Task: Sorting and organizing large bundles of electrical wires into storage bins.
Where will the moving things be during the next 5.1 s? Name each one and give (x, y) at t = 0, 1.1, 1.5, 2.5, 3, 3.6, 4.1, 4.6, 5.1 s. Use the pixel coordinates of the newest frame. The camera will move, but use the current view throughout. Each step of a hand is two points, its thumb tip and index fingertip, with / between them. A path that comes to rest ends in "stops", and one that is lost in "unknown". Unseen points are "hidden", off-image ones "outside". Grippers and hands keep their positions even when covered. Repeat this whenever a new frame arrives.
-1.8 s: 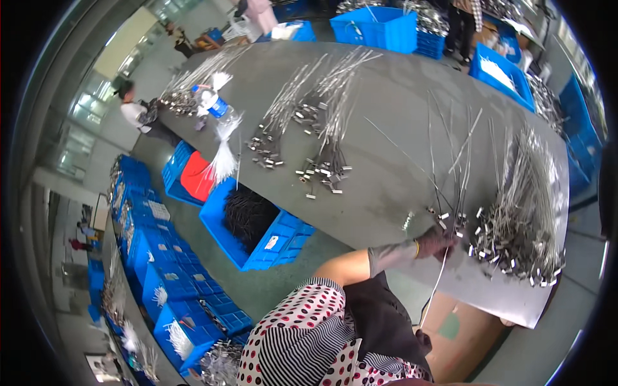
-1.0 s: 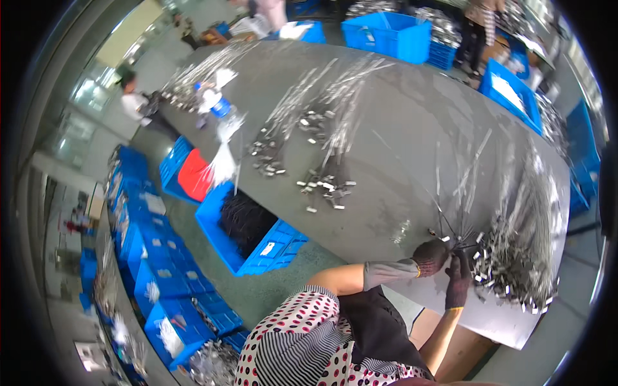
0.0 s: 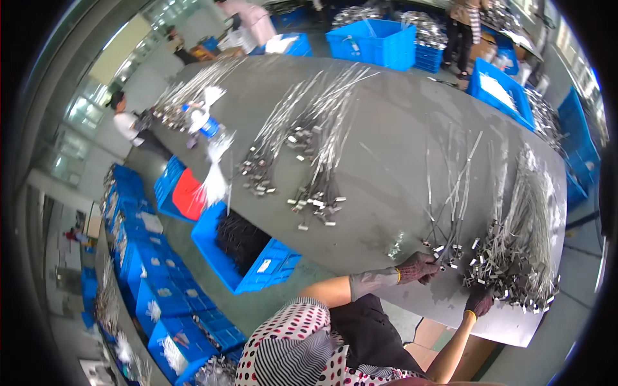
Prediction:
bunch of thin black sleeves: (441, 255) (429, 276) (450, 294) (457, 261) (439, 253) (415, 252) (462, 261) (442, 236) (453, 246)
white wire with metal end piece: hidden (472, 286) (464, 312) (435, 337) (424, 336) (431, 285) (465, 246) hidden hidden
left hand: (438, 268)/(437, 272) (428, 292)/(431, 294) (449, 307)/(450, 307) (462, 278)/(464, 277) (445, 268)/(446, 266) (424, 279)/(431, 274) (458, 282)/(461, 278) (443, 251)/(437, 250) (467, 306)/(465, 308)
right hand: (478, 286)/(490, 283) (457, 309)/(460, 308) (449, 332)/(448, 328) outside outside (435, 316)/(428, 319) (466, 270)/(467, 267) (486, 272)/(487, 271) (438, 349)/(433, 349)

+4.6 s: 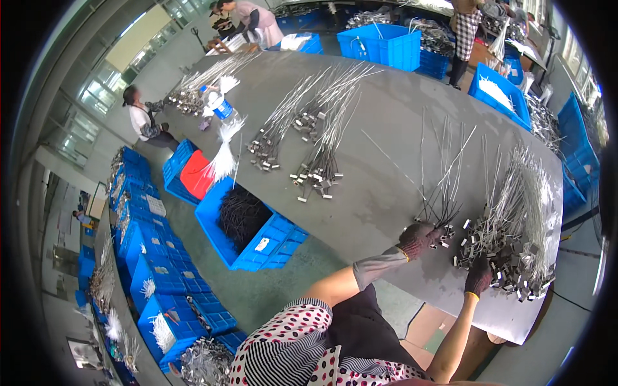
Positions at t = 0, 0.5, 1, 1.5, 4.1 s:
bunch of thin black sleeves: (435, 218) (444, 227) (454, 237) hidden hidden
white wire with metal end piece: hidden (445, 309) (432, 310) (427, 310) (449, 271)
left hand: (435, 232)/(429, 232) (458, 291)/(457, 294) (462, 247)/(464, 252) (451, 272)/(450, 278) (446, 270)/(445, 267)
right hand: (479, 260)/(480, 260) (428, 334)/(423, 334) (382, 378)/(378, 382) (399, 362)/(395, 366) (447, 282)/(446, 284)

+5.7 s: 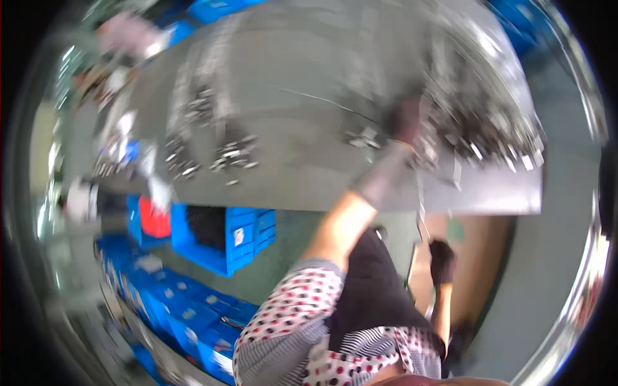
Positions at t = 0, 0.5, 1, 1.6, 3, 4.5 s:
bunch of thin black sleeves: hidden (415, 172) (424, 188) (421, 173) (351, 151) (377, 156)
white wire with metal end piece: (420, 188) (431, 211) (432, 224) (425, 243) (392, 205) (388, 166)
left hand: (418, 112)/(417, 104) (433, 188)/(438, 188) (441, 205)/(444, 207) (437, 185)/(441, 190) (370, 159)/(376, 160) (400, 165)/(403, 171)
right hand: (433, 247)/(431, 245) (422, 273)/(415, 279) (427, 282)/(423, 287) (407, 321)/(404, 321) (432, 250)/(431, 259) (407, 207)/(400, 216)

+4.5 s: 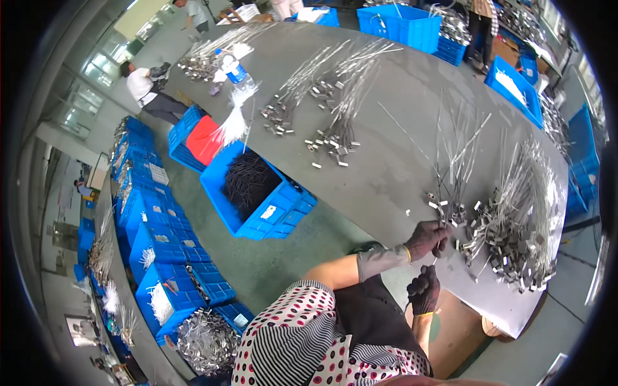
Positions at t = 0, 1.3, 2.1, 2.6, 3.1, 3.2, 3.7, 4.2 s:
bunch of thin black sleeves: (436, 214) (447, 192) (440, 180) (436, 173) (428, 164) (426, 162) (417, 153) (444, 242)
white wire with metal end piece: (439, 227) (451, 200) (442, 210) (437, 216) (434, 218) (431, 218) hidden hidden
left hand: (450, 230)/(448, 236) (452, 207)/(452, 212) (428, 177)/(434, 176) (446, 192)/(444, 196) (439, 158)/(438, 157) (429, 141)/(430, 143) (422, 174)/(423, 174) (444, 257)/(443, 261)
right hand: (435, 267)/(424, 272) (463, 231)/(439, 234) (439, 238)/(431, 237) (433, 241)/(429, 241) (419, 269)/(412, 272) (423, 255)/(417, 259) (468, 253)/(480, 251) (463, 265)/(465, 263)

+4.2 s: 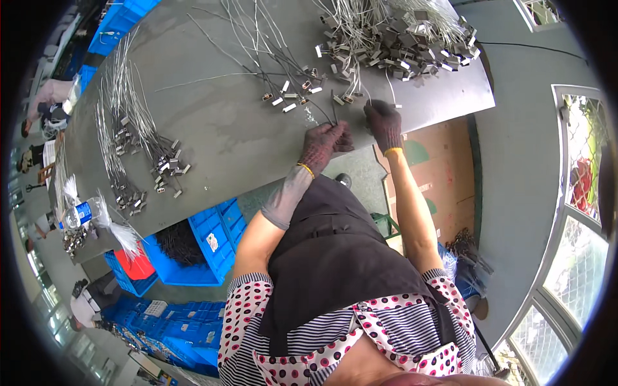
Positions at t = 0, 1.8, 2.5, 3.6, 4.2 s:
bunch of thin black sleeves: (326, 113) (257, 83) (250, 106) (270, 80) (259, 70)
white wire with metal end piece: (364, 87) (337, 140) (317, 137) (283, 62) hidden
left hand: (342, 124)/(346, 126) (278, 91)/(286, 88) (264, 102)/(276, 104) (298, 90)/(302, 88) (282, 82)/(276, 89)
right hand: (369, 108)/(371, 103) (386, 210)/(390, 218) (376, 183)/(383, 186) (319, 80)/(309, 99) (384, 90)/(396, 84)

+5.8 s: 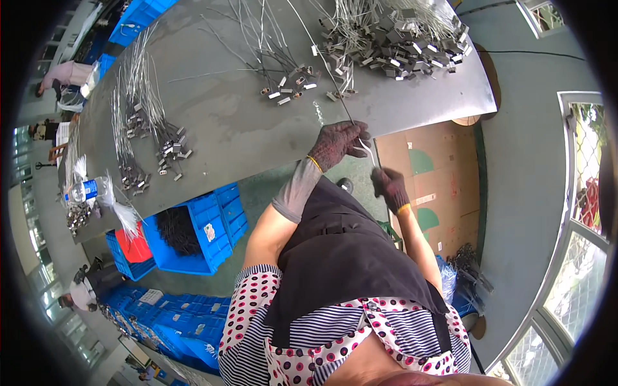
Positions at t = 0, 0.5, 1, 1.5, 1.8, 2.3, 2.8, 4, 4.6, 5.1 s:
white wire with metal end piece: (343, 104) (296, 86) (262, 65) (254, 62) (252, 54) hidden hidden hidden hidden hidden
small bundle of black-sleeved wires: (270, 53) (270, 53) (270, 53) (270, 53) (270, 53) (270, 53) (255, 59) (133, 146) hidden hidden
left hand: (356, 128)/(364, 127) (308, 99)/(316, 98) (277, 76)/(281, 74) (262, 77)/(267, 73) (253, 72)/(256, 66) (265, 88)/(260, 92) (242, 101)/(238, 96) (184, 198)/(181, 194) (208, 264)/(205, 275) (209, 259)/(205, 270)
right hand: (376, 169)/(373, 179) (332, 140)/(320, 156) (305, 79)/(292, 102) (280, 67)/(266, 88) (268, 60)/(258, 83) (295, 48)/(306, 36) (264, 83)/(277, 63) (137, 145)/(131, 138) (181, 225)/(169, 213) (198, 215)/(191, 207)

